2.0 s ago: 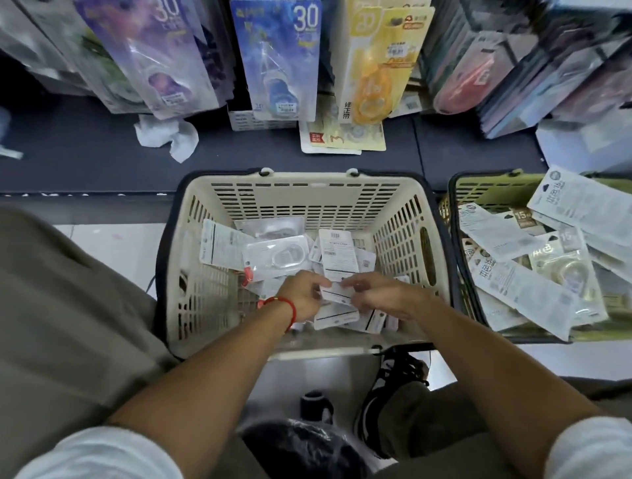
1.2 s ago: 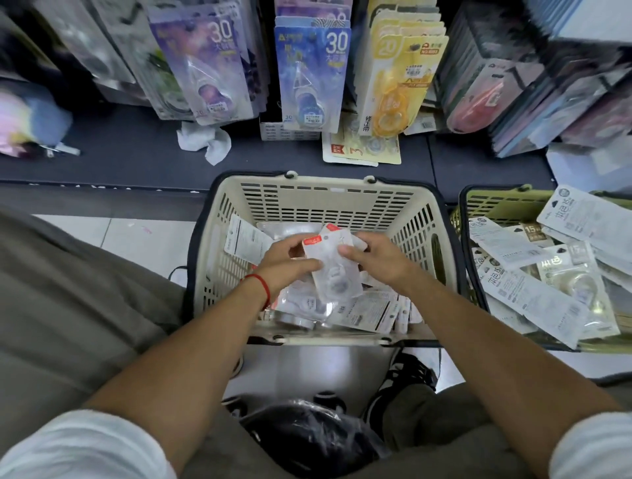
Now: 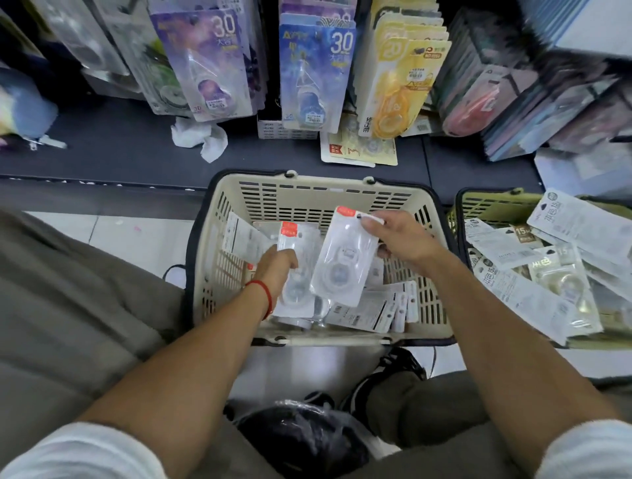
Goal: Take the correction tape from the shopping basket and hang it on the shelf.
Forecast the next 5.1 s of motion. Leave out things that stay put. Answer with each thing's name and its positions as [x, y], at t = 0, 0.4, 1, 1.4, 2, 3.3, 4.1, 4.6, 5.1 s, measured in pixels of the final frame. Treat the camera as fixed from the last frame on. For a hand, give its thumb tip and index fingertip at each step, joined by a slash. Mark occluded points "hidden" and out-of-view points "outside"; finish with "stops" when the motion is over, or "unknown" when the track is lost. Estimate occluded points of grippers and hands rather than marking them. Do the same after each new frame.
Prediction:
white correction tape pack: [373, 272] [373, 272] [370, 248] [350, 124] outside hidden hidden hidden hidden
white correction tape pack: [346, 257] [306, 273] [307, 237] [295, 125] outside outside outside hidden hidden
white correction tape pack: [298, 269] [283, 273] [283, 239] [272, 129] outside outside outside outside outside
white correction tape pack: hidden [277, 257] [275, 224] [258, 122] outside outside outside outside outside
left hand: [295, 263]/[296, 259] [315, 275]/[308, 262] [315, 244]/[295, 213] [317, 156]/[295, 104] outside outside outside outside outside
right hand: [362, 220]/[359, 232] [385, 297]/[365, 285] [375, 203]/[378, 221] [342, 54]/[363, 63] outside outside outside outside outside

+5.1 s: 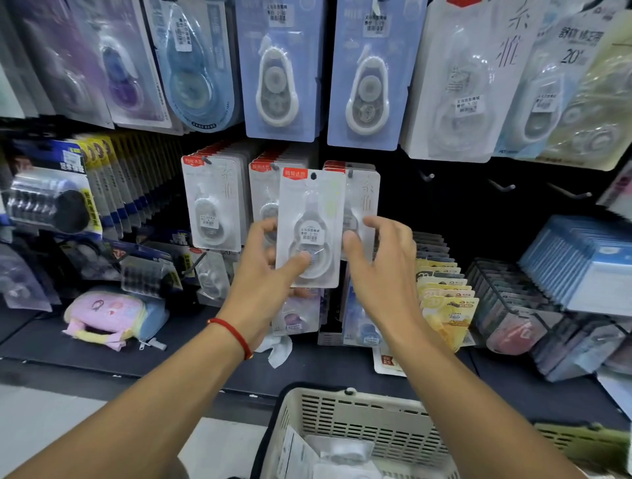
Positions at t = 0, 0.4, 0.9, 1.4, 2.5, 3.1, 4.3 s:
white correction tape pack: [310, 227] [348, 223] [346, 222] [352, 193] [341, 228] stops
left hand: [306, 253]/[288, 224] [320, 264]/[314, 216] [318, 270]/[314, 220] [286, 279]/[290, 228] outside outside/[372, 463] [344, 470]/[321, 442]
right hand: [350, 233]/[363, 219] [356, 225]/[363, 216] [352, 230]/[363, 217] [338, 246]/[336, 211] outside [398, 465]/[392, 475] [353, 432]/[347, 458]

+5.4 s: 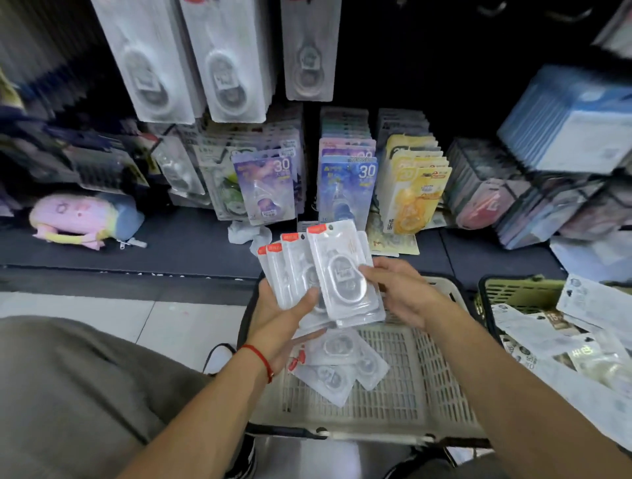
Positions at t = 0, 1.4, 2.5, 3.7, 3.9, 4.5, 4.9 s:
white correction tape pack: [343, 271] [312, 64] outside hidden hidden hidden hidden
white correction tape pack: [304, 277] [214, 41] [316, 66] outside hidden hidden hidden
white correction tape pack: [292, 277] [138, 21] [204, 56] [314, 60] [311, 64] [322, 18] hidden
white correction tape pack: [279, 278] [104, 28] [148, 48] [203, 72] [201, 67] [268, 72] [308, 64]
white correction tape pack: [268, 273] [88, 33] [133, 54] [170, 78] [166, 71] [213, 75] [214, 88]
left hand: [321, 292]/[294, 274] [217, 77]/[140, 35] [229, 80]/[163, 48] [232, 73]/[189, 57] [232, 64]/[178, 42] [259, 77]/[231, 70] [229, 89]/[202, 66]
right hand: [357, 269]/[352, 269] [323, 35]/[332, 39] [317, 63]/[329, 68] [326, 56]/[335, 62] [321, 59]/[339, 70] [296, 85]/[299, 88] [336, 56]/[338, 60]

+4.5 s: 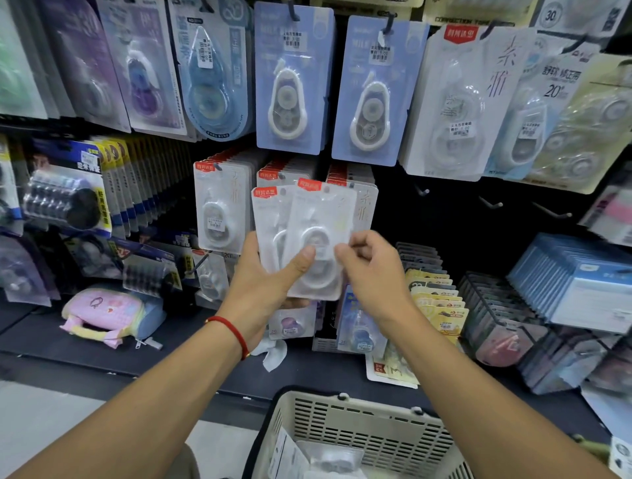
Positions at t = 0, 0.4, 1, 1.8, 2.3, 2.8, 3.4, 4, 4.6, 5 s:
white correction tape pack: [319, 239] [349, 230] [366, 204] hidden hidden hidden hidden hidden hidden hidden
white correction tape pack: [272, 229] [267, 234] [321, 240] [335, 219] [328, 201] [330, 206] [352, 232] stops
white correction tape pack: [288, 456] [288, 456] [288, 456] [288, 456] [288, 456] [288, 456] [288, 456] [288, 456] [289, 463] [326, 454]
white correction tape pack: hidden hidden hidden hidden hidden [314, 477] outside outside [259, 443] [268, 447]
left hand: [314, 246]/[288, 231] [284, 244]/[265, 224] [315, 256]/[303, 228] [285, 267]/[293, 226] [284, 278]/[297, 231] [281, 289]/[296, 254] outside/[290, 444] outside/[278, 448] [242, 426]/[246, 410] [264, 427]/[255, 411]
right hand: [337, 244]/[340, 246] [371, 225]/[372, 227] [329, 244]/[328, 238] [334, 263]/[329, 228] [341, 243]/[337, 205] [349, 263]/[341, 232] outside/[351, 477] outside outside/[297, 446] [330, 444]/[326, 444]

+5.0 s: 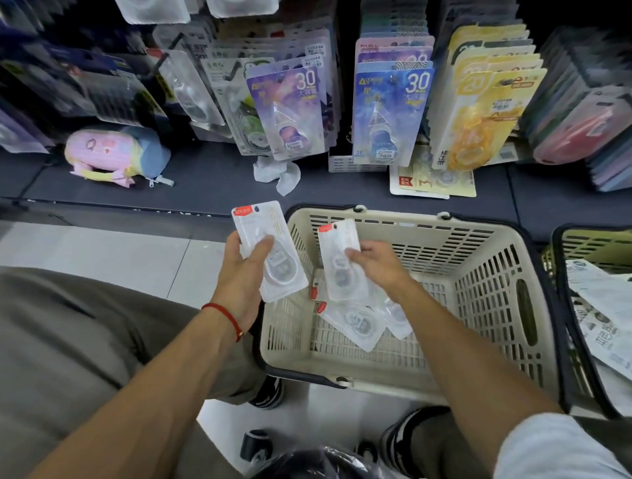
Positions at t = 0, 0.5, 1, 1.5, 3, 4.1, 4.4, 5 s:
white correction tape pack: [355, 271] [350, 277] [357, 264] [357, 196] outside hidden hidden hidden
white correction tape pack: [343, 260] [300, 259] [300, 258] [299, 196] outside outside outside hidden
white correction tape pack: [270, 251] [269, 239] [280, 264] [271, 195] outside outside outside outside
left hand: [269, 237]/[259, 224] [309, 267]/[281, 234] [305, 259]/[291, 237] [321, 195]/[301, 168] outside outside outside outside
right hand: [347, 252]/[343, 252] [363, 271]/[362, 255] [371, 267]/[376, 265] [367, 199]/[363, 204] outside outside outside outside

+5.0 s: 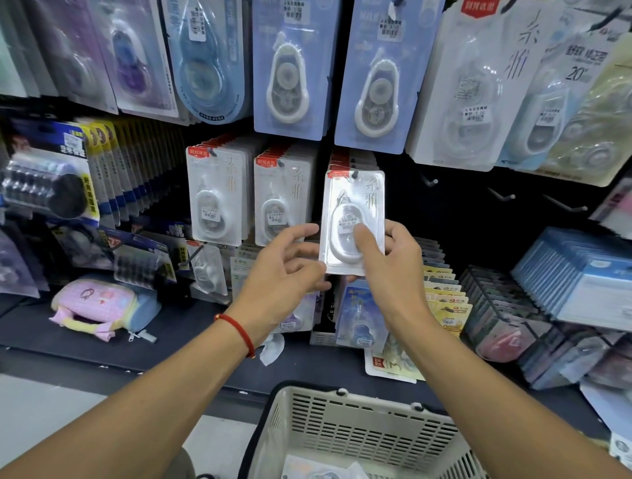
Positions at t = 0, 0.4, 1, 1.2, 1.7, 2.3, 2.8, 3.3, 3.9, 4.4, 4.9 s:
white correction tape pack: [353, 222] [347, 205] [350, 200] [347, 220] stops
white correction tape pack: [314, 469] [314, 469] [314, 469] [314, 469] [314, 469] [328, 464] [298, 473] outside [262, 422] [262, 421] [281, 324]
white correction tape pack: outside outside outside outside outside outside outside outside [304, 437] [303, 435] [312, 334]
white correction tape pack: outside outside outside outside outside outside outside outside outside outside [363, 328]
left hand: [319, 266]/[317, 230] [290, 266]/[293, 220] [286, 284]/[295, 236] [286, 340]/[303, 305] outside/[277, 431] outside/[279, 453] [287, 464]/[299, 452] [293, 469]/[302, 461] [293, 443]/[283, 413] [294, 438]/[282, 410] [333, 344]/[310, 306]
right hand: [362, 222]/[366, 222] [341, 259]/[336, 224] [351, 258]/[339, 220] [363, 299]/[352, 284] outside/[360, 474] outside/[335, 471] outside outside outside outside [362, 337]/[370, 326]

